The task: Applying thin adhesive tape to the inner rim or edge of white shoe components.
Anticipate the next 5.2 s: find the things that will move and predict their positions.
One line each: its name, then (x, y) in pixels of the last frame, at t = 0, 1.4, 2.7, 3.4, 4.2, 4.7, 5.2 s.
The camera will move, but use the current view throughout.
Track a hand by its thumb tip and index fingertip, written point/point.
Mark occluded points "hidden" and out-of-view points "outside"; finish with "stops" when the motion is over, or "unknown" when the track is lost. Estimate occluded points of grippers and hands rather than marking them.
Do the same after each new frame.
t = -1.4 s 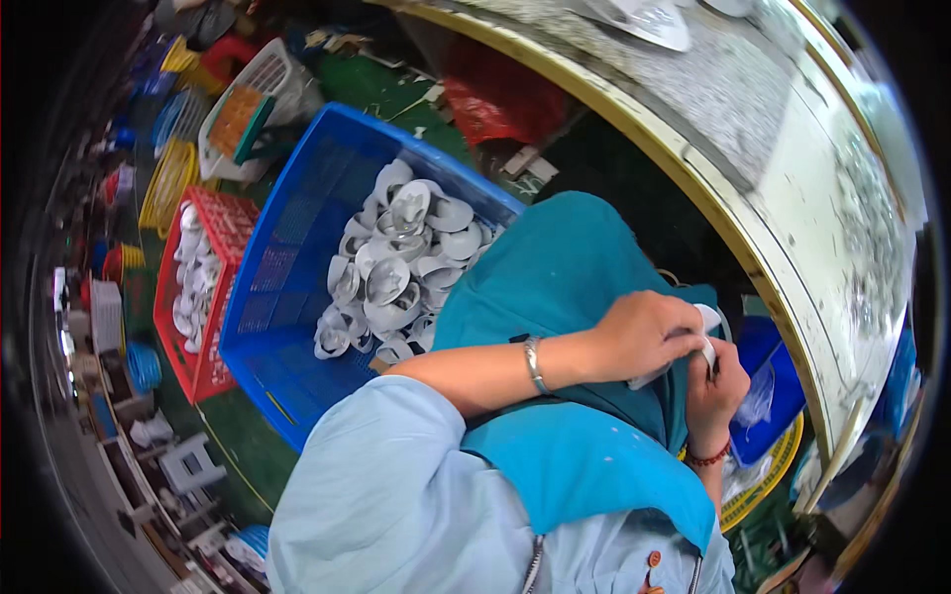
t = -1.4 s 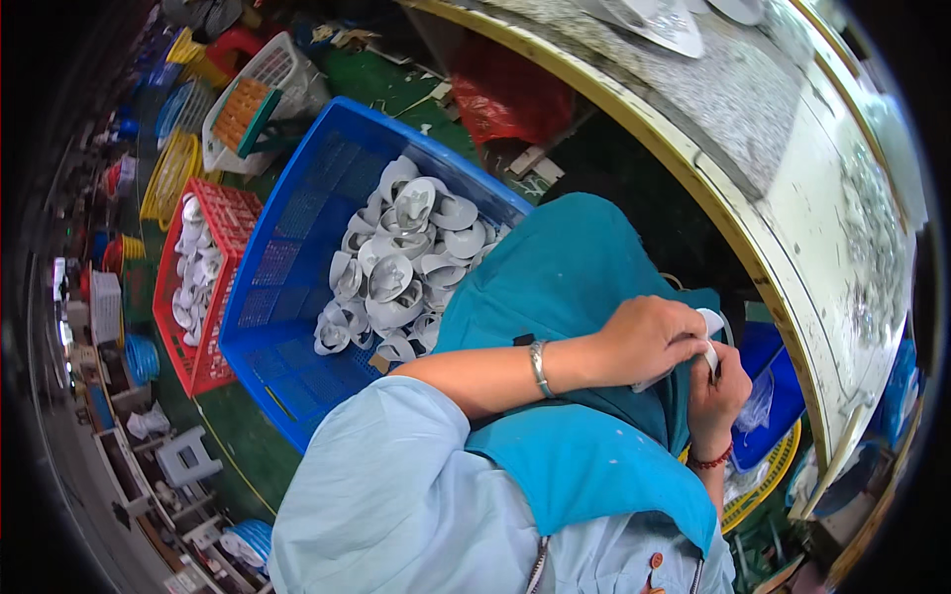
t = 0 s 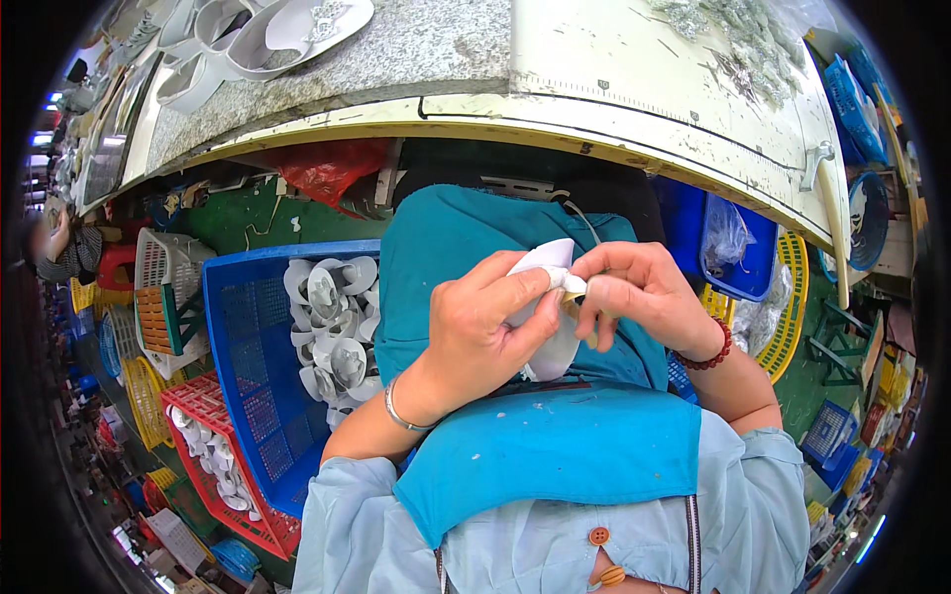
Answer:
white shoe upper: (545, 309) (567, 293) (530, 298) (527, 300) (511, 313) hidden hidden
white shoe upper: (302, 33) (302, 33) (302, 33) (302, 33) (302, 33) (302, 33) (559, 103)
thin white adhesive tape with tan backing: (574, 285) (599, 266) (557, 290) (561, 283) (581, 219) (563, 241) (647, 201)
left hand: (554, 298)/(554, 277) (573, 283)/(573, 271) (544, 299)/(534, 255) (541, 289)/(535, 259) (511, 309)/(505, 290) (309, 100)/(299, 53) (502, 74)/outside
right hand: (590, 279)/(573, 284) (611, 270)/(610, 267) (552, 296)/(561, 297) (556, 297)/(565, 271) (570, 252)/(586, 250) (552, 264)/(569, 258) (667, 204)/(645, 198)

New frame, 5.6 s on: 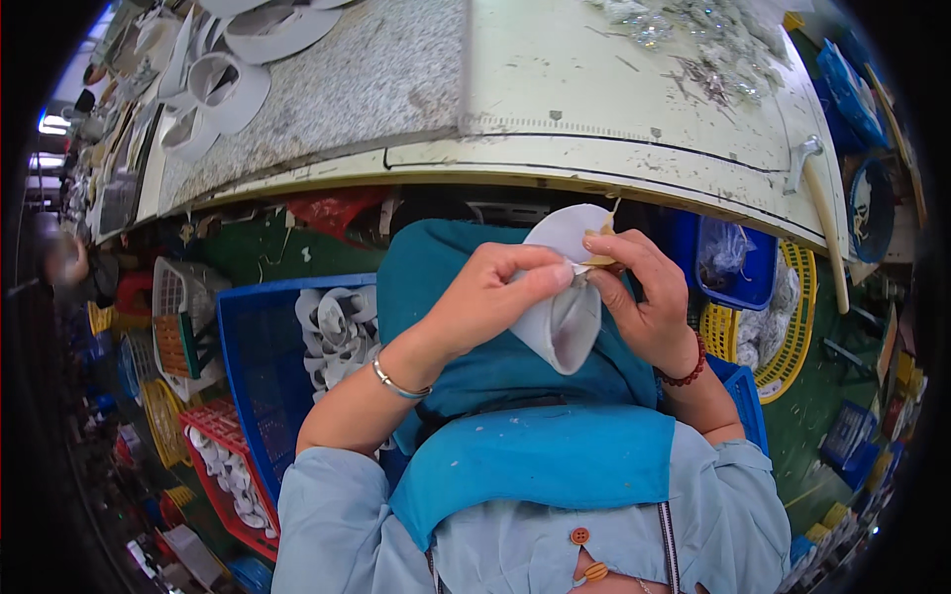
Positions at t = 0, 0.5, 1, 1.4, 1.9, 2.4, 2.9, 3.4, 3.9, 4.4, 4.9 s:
white shoe upper: (565, 285) (544, 296) (541, 290) (521, 276) (351, 309) (405, 281) (458, 287) (449, 291) (464, 290) (496, 325) (501, 318)
thin white adhesive tape with tan backing: (591, 264) (576, 277) (581, 288) (570, 289) (430, 292) (527, 257) (553, 325) (486, 316) (495, 315) (520, 296) (530, 298)
left hand: (559, 281)/(575, 280) (558, 287)/(562, 284) (548, 300)/(552, 291) (523, 298)/(530, 287) (321, 380)/(329, 350) (380, 320)/(382, 305) (444, 312)/(447, 298) (463, 329)/(468, 311) (475, 327)/(479, 312) (498, 334)/(498, 298) (495, 331)/(499, 276)
right hand: (595, 275)/(592, 240) (589, 277)/(591, 259) (614, 276)/(611, 268) (628, 275)/(625, 273) (523, 224)/(527, 219) (695, 211)/(708, 188) (678, 367)/(674, 342) (501, 342)/(497, 309) (510, 301)/(501, 313) (538, 301)/(538, 306) (547, 293)/(549, 308)

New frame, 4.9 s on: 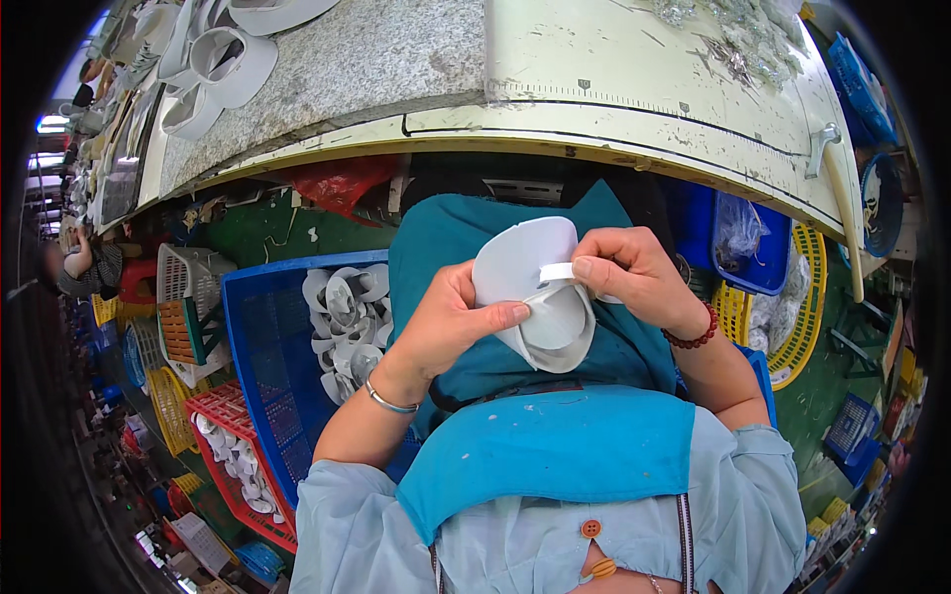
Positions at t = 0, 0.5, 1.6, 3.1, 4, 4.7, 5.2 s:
white shoe upper: (532, 291) (534, 298) (506, 310) hidden hidden hidden hidden
white shoe upper: (233, 65) (233, 65) (233, 65) (360, 91) (526, 300) (536, 301) (537, 311)
thin white adhesive tape with tan backing: (559, 272) (549, 283) (564, 245) (611, 233) (580, 281) (557, 284) (564, 272)
left hand: (522, 306)/(525, 249) (524, 292)/(535, 271) (501, 304)/(501, 286) (363, 68)/(357, 55) (521, 292)/(537, 246) (547, 291)/(555, 249) (556, 287)/(549, 218)
right hand: (578, 267)/(578, 283) (568, 286)/(572, 291) (567, 266)/(582, 270) (616, 244)/(606, 222) (598, 293)/(569, 266) (577, 286)/(547, 269) (572, 298)/(545, 255)

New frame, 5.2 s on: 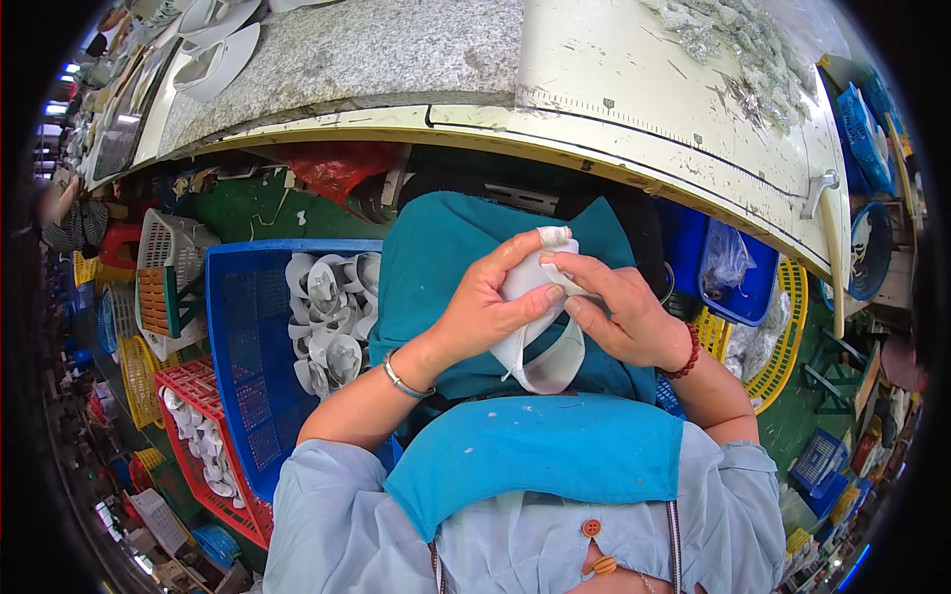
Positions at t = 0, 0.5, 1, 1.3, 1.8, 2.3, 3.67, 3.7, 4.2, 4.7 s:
white shoe upper: (539, 316) (543, 313) (547, 310) (547, 311) (547, 316) (548, 315) (545, 306) (545, 306) (546, 312) (533, 297)
thin white adhesive tape with tan backing: (566, 281) (569, 269) (568, 251) (568, 241) (596, 256) (614, 236) (579, 290) (579, 291) (587, 300) (585, 304)
left hand: (557, 295)/(557, 227) (556, 271)/(556, 234) (565, 258)/(570, 233) (561, 249)/(570, 247) (557, 263)/(570, 256) (566, 295)/(566, 266) (557, 280)/(561, 264) (559, 282)/(561, 264) (559, 302)/(556, 285) (542, 292)/(535, 287)
right hand: (571, 307)/(550, 263) (566, 293)/(556, 249) (589, 266)/(566, 226) (595, 259)/(569, 224) (589, 257)/(591, 220) (632, 241)/(622, 242) (586, 291)/(583, 295) (586, 291)/(582, 294) (573, 299)/(583, 300) (559, 292)/(577, 294)

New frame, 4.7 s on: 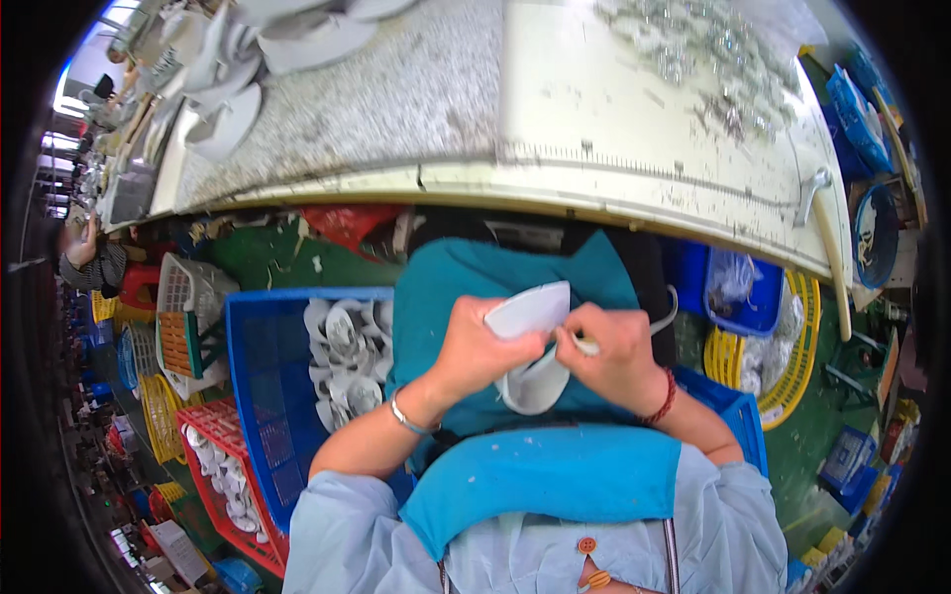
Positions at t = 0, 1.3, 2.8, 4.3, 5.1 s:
white shoe upper: (224, 123) (389, 106) (561, 345) (545, 351) (358, 381)
thin white adhesive tape with tan backing: (584, 343) (577, 317) (579, 333) (580, 345) (571, 315)
left hand: (542, 335)/(536, 329) (371, 123)/(372, 58) (541, 332)/(556, 308) (556, 346)/(558, 325) (333, 338)/(325, 311)
right hand: (559, 333)/(575, 335) (588, 313)/(583, 315) (591, 338)/(599, 341) (583, 352)/(593, 342) (572, 321)/(578, 326)

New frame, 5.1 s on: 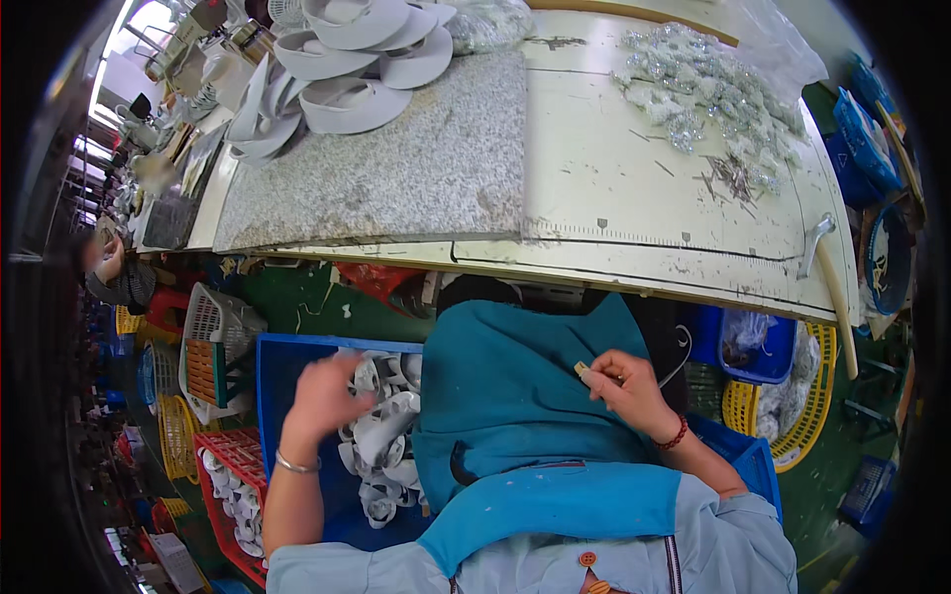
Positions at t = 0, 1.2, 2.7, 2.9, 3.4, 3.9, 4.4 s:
white shoe upper: (354, 104) (484, 180) (579, 399) (581, 399) stops
thin white adhesive tape with tan backing: (585, 371) (601, 373) (599, 392) (598, 395) (597, 397) (598, 398) (608, 408)
left hand: (364, 386)/(359, 360) (482, 198)/(494, 117) (578, 397)/(585, 366) (580, 399)/(588, 366) (581, 386)/(589, 370) (594, 399)/(591, 366) (592, 411)/(592, 381)
right hand: (586, 377)/(593, 381) (614, 366)/(608, 376) (600, 396)/(614, 398) (597, 401)/(613, 402) (606, 403)/(611, 401) (605, 400)/(604, 404) (623, 393)/(614, 402)

